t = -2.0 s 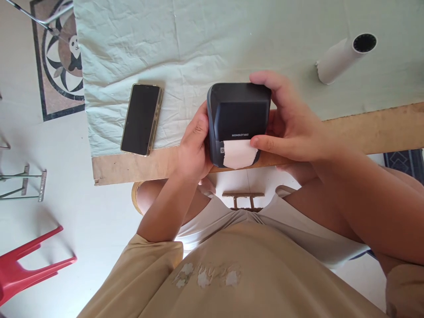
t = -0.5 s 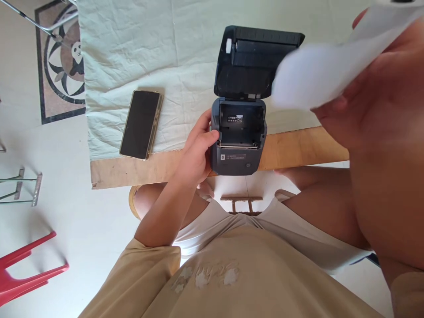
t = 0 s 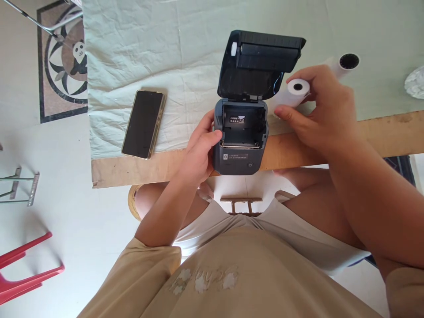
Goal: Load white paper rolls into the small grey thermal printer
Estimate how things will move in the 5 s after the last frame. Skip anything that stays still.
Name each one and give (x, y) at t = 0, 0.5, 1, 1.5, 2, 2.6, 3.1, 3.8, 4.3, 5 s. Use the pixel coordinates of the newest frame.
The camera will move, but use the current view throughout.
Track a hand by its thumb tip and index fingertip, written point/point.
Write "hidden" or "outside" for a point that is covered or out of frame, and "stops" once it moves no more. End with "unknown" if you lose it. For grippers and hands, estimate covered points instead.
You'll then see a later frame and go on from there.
white paper roll with wide black core: (343, 67) (343, 67) (366, 52) (260, 120) (240, 136) (245, 143) (239, 165) (245, 161) (229, 161) (241, 129)
left hand: (219, 119)/(228, 115) (219, 118)/(228, 114) (220, 117)/(230, 115) (219, 121)/(228, 116) (219, 130)/(227, 113) (247, 155)/(231, 110) (236, 127)/(226, 110) (211, 111)/(233, 113) (202, 100)/(222, 123) (215, 118)/(228, 118)
right hand: (273, 112)/(279, 90) (324, 85)/(353, 30) (367, 60)/(356, 32) (249, 132)/(252, 117) (247, 137)/(247, 149) (282, 104)/(279, 43) unknown

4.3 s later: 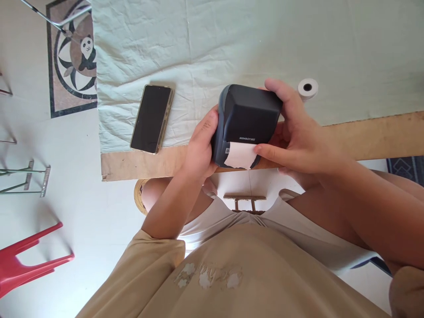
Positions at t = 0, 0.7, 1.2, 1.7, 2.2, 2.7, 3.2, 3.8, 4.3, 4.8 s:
white paper roll with narrow core: (305, 91) (305, 91) (305, 91) (305, 91) (305, 91) (305, 90) (278, 129) (257, 117) (253, 131) (249, 153)
white paper roll with wide black core: (240, 155) (251, 123) (261, 132) (417, 51) (366, 73) stops
left hand: (213, 93)/(231, 117) (225, 111)/(238, 113) (232, 116)/(244, 121) (222, 109)/(239, 116) (224, 109)/(242, 116) (226, 109)/(239, 117) (235, 114)/(239, 113) (227, 113)/(240, 109) (248, 135)/(238, 109) (242, 142)/(231, 106)
right hand: (251, 151)/(253, 85) (287, 100)/(306, 111) (261, 146)/(260, 124) (374, 54)/(380, 44) (343, 79)/(379, 14) (278, 104)/(288, 63) (259, 136)/(259, 122) (265, 114)/(251, 128) (330, 75)/outside (256, 140)/(247, 119)

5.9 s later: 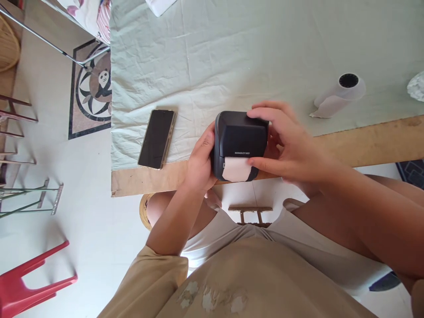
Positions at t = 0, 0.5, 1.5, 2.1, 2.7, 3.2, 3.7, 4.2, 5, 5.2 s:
white paper roll with narrow core: (237, 169) (244, 140) (301, 104) (286, 110) stops
white paper roll with wide black core: (337, 95) (337, 95) (337, 95) (337, 95) (378, 66) (255, 127) (245, 131) (243, 145) (243, 167) (242, 169)
left hand: (214, 124)/(223, 130) (223, 128)/(235, 126) (221, 125)/(230, 129) (221, 125)/(233, 126) (223, 125)/(235, 126) (223, 125)/(229, 130) (224, 128)/(231, 130) (241, 153)/(231, 129) (233, 151)/(229, 125) (231, 151)/(230, 126)
right hand: (245, 163)/(241, 118) (274, 113)/(290, 121) (277, 113)/(285, 107) (320, 92)/(339, 61) (371, 70)/(370, 38) (258, 139)/(240, 126) (258, 133)/(247, 139) (255, 151)/(254, 151) (245, 151)/(240, 111) (243, 153)/(240, 113)

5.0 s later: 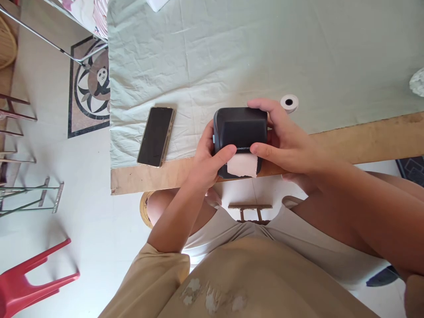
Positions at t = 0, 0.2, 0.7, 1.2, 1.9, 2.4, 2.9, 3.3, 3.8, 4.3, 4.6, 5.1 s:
white paper roll with narrow core: (288, 104) (288, 104) (288, 104) (288, 104) (288, 104) (288, 104) (288, 104) (288, 104) (287, 101) (251, 131) (241, 136) (239, 150)
white paper roll with wide black core: (242, 164) (241, 166) (241, 166) (238, 167) (244, 139) (299, 109) (344, 84) (322, 92) stops
left hand: (232, 148)/(228, 122) (230, 148)/(230, 123) (200, 127)/(225, 123) (204, 124)/(224, 131) (230, 142)/(234, 121) (228, 138)/(233, 126) (225, 134)/(234, 125) (224, 134)/(234, 126) (223, 135)/(233, 125) (226, 135)/(234, 126) (225, 137)/(233, 125) (240, 152)/(232, 124)
right hand: (245, 148)/(239, 108) (242, 151)/(239, 110) (245, 146)/(241, 108) (245, 156)/(238, 113) (254, 133)/(252, 132) unknown

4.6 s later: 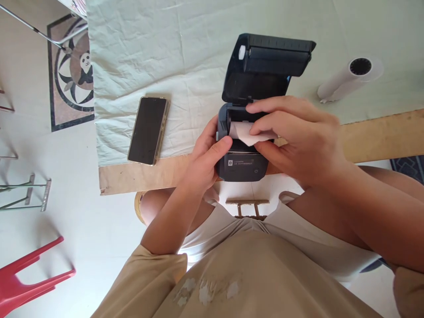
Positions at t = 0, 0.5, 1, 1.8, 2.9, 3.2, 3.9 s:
white paper roll with narrow core: (248, 133) (247, 148) (252, 149) (248, 168) (238, 165) (243, 134) (323, 87)
left hand: (227, 133)/(236, 119) (243, 150)/(233, 118) (250, 167)/(228, 109) (243, 146)/(222, 102) (209, 113)/(222, 131) (216, 112)/(231, 121) (211, 112)/(227, 113)
right hand: (261, 130)/(253, 138) (267, 149)/(260, 139) (277, 125)/(276, 115) (253, 151)/(242, 102) (248, 158)/(243, 97) unknown

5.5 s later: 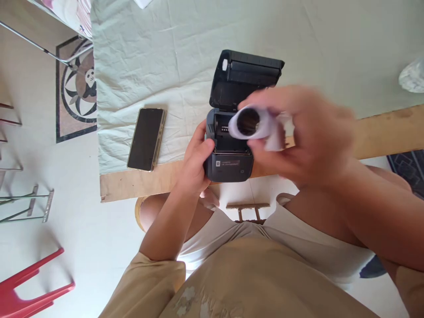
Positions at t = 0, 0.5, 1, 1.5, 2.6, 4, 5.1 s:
small grey thermal printer: (229, 143) (227, 144) (232, 144) (232, 143) (227, 144) (237, 139) (231, 140)
white paper roll with wide black core: hidden (231, 138) (235, 148) (233, 171) (229, 170) (238, 171) (230, 139)
left hand: (210, 127)/(218, 125) (214, 130)/(218, 124) (222, 158)/(218, 121) (224, 156)/(213, 124) (215, 140)/(218, 133) (195, 123)/(220, 139) (207, 132)/(219, 125)

